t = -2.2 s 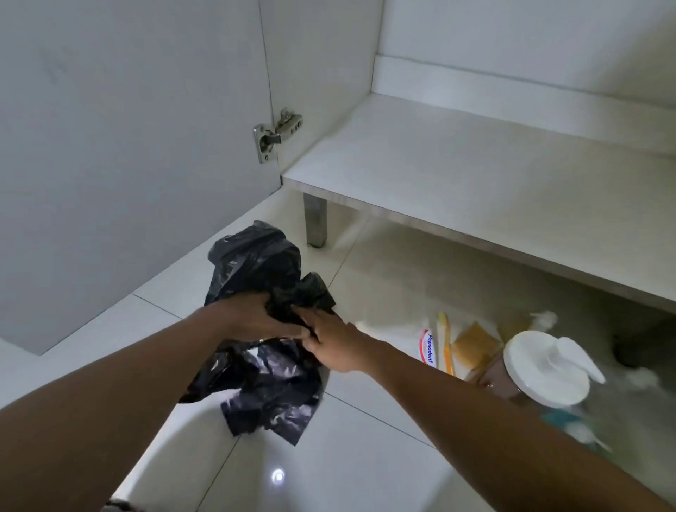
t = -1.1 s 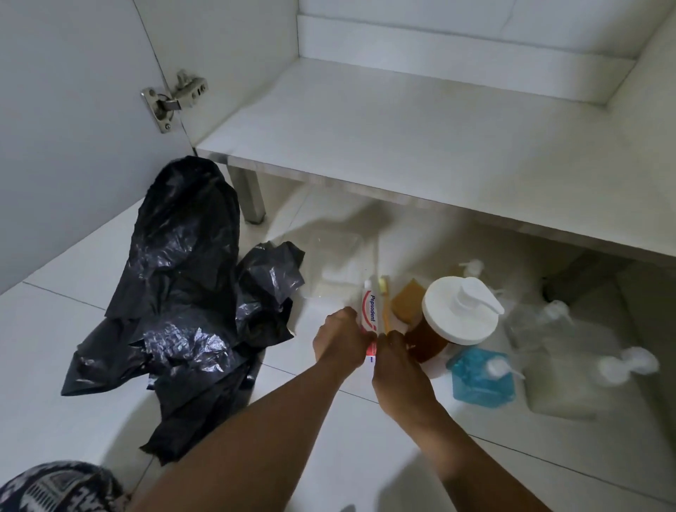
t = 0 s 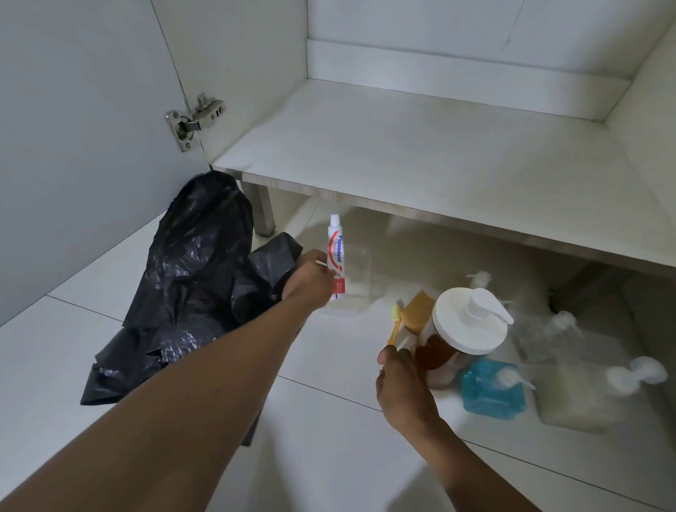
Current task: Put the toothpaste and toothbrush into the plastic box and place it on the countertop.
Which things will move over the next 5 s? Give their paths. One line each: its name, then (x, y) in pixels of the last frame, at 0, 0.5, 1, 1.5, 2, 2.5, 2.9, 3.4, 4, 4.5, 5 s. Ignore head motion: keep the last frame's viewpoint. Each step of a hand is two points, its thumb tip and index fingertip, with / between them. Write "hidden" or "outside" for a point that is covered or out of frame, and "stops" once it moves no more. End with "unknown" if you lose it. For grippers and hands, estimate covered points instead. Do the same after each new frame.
toothpaste tube: (336, 255) (343, 291) (342, 333) (340, 342) (336, 340) (340, 342) (340, 341) (339, 343) (341, 269) outside hidden
yellow toothbrush: (394, 330) (380, 299) (361, 315) (352, 318) (346, 332) (361, 318) (351, 325) (354, 337) (358, 262) outside hidden
clear plastic box: (351, 277) (353, 309) (352, 340) (349, 341) (349, 346) (351, 344) (352, 343) (354, 345) (358, 269) outside hidden
left hand: (329, 270)/(329, 263) (331, 303)/(334, 297) (340, 343)/(332, 331) (340, 356)/(330, 337) (343, 351)/(336, 312) (337, 349)/(336, 307) (339, 353)/(335, 307) (330, 349)/(321, 333) (335, 281)/(328, 280) outside unknown
right hand: (386, 367)/(379, 356) (372, 333)/(368, 320) (358, 337)/(351, 329) (353, 336)/(349, 338) (349, 353)/(348, 354) (343, 345)/(349, 343) (337, 351)/(349, 339) (369, 342)/(370, 327) (371, 276)/(380, 259) outside unknown

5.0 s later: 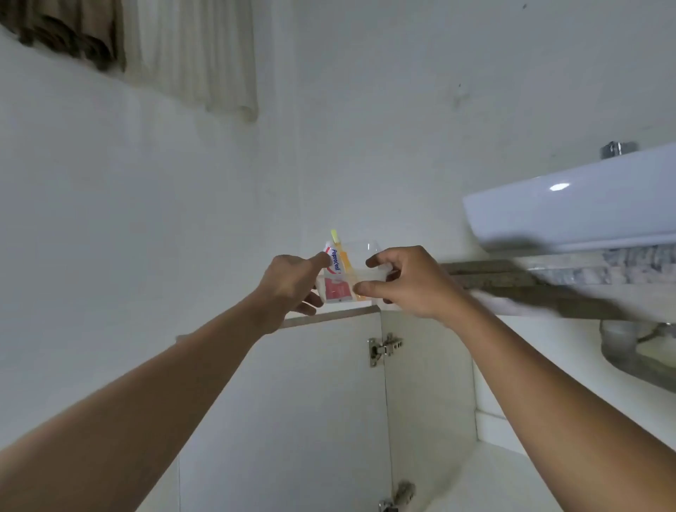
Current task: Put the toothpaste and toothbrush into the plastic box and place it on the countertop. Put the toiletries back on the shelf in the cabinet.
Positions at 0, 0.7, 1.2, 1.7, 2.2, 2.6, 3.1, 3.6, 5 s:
toothpaste tube: (334, 272) (390, 251) (390, 259) (389, 258) hidden hidden hidden hidden hidden
yellow toothbrush: (346, 265) (402, 251) (401, 254) (403, 252) (403, 252) hidden hidden hidden hidden
clear plastic box: (350, 272) (401, 250) (394, 252) (398, 250) (398, 250) hidden hidden hidden hidden
left hand: (326, 260)/(331, 282) (384, 232)/(375, 249) (380, 260)/(375, 253) (392, 276)/(388, 267) (566, 491)/(555, 469) outside outside outside outside
right hand: (351, 291)/(365, 266) (411, 253)/(413, 229) (419, 257)/(412, 236) (430, 256)/(418, 231) outside/(620, 476) outside outside outside outside

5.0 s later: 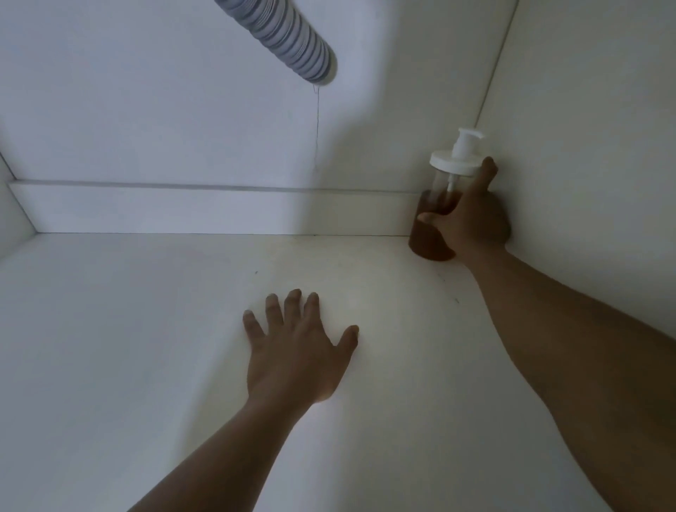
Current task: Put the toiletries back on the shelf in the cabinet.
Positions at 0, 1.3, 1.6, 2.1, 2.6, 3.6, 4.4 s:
small yellow pump bottle: outside outside outside outside outside outside (405, 412)
left hand: (350, 321)/(308, 284) outside outside outside outside outside/(402, 456) (405, 416)/(372, 341)
right hand: (420, 215)/(490, 161) outside outside outside outside outside (474, 274)/(499, 241)

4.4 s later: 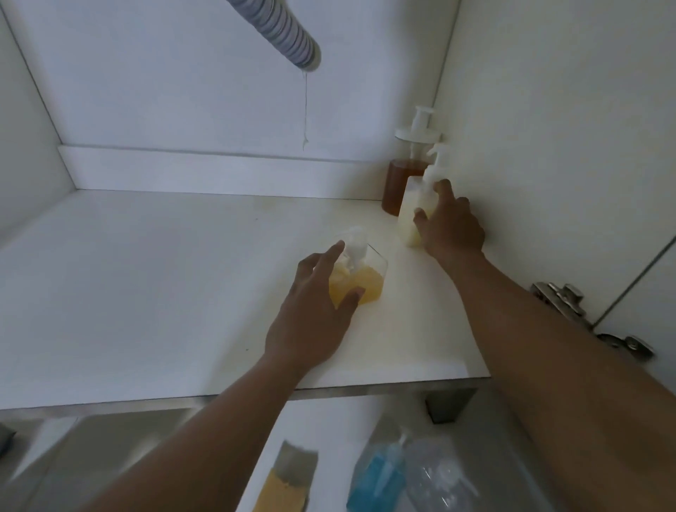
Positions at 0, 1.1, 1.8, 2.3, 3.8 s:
cream pump bottle: (420, 206) (424, 191) stops
small yellow pump bottle: (356, 274) (375, 274) (424, 223) stops
left hand: (359, 286)/(338, 239) (358, 302)/(358, 271) (355, 300)/(357, 277) (353, 308)/(341, 318) outside/(353, 457)
right hand: (419, 210)/(438, 187) (376, 288)/(373, 266) (407, 250)/(421, 222) (426, 307)/(428, 321) outside

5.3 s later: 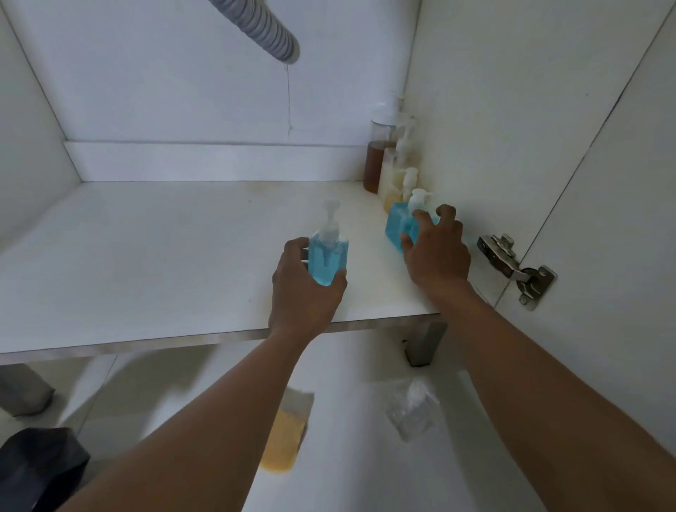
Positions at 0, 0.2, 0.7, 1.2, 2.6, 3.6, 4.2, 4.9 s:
slim blue pump bottle: (327, 254) (330, 254) (360, 255) (389, 244) (409, 213) stops
square blue pump bottle: (408, 224) (415, 215) (429, 220) stops
small clear pump bottle: (412, 410) (412, 410) (412, 410) (412, 410) (412, 410) (438, 326) (433, 252) (437, 228)
yellow and pink sponge: (284, 437) (284, 437) (284, 437) (284, 437) (284, 437) (360, 335) (317, 263) (318, 261)
left hand: (349, 264)/(312, 240) (350, 265)/(313, 239) (363, 282)/(349, 266) (359, 284)/(356, 264) (354, 315)/(350, 310) (389, 350)/(356, 297) (341, 285)/(319, 256) (342, 286)/(323, 255)
right hand: (405, 232)/(421, 210) (408, 233)/(426, 201) (368, 250)/(383, 229) (374, 249)/(391, 218) (442, 296)/(434, 287) (423, 337)/(458, 306) (416, 247)/(454, 224) (435, 226)/(444, 215)

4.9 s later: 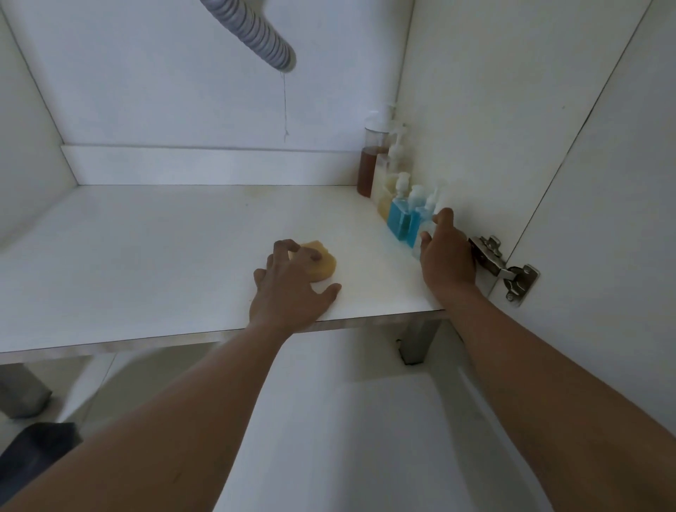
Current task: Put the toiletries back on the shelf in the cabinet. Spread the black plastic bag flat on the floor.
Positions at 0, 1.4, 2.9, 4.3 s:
black plastic bag: (34, 449) (34, 449) (34, 449) outside
yellow and pink sponge: (316, 261) (362, 239) (328, 184) (328, 184)
left hand: (338, 286)/(320, 256) (337, 278)/(306, 243) (283, 296)/(284, 290) outside
right hand: (427, 229)/(435, 218) (359, 254)/(363, 235) (330, 248)/(325, 242) outside

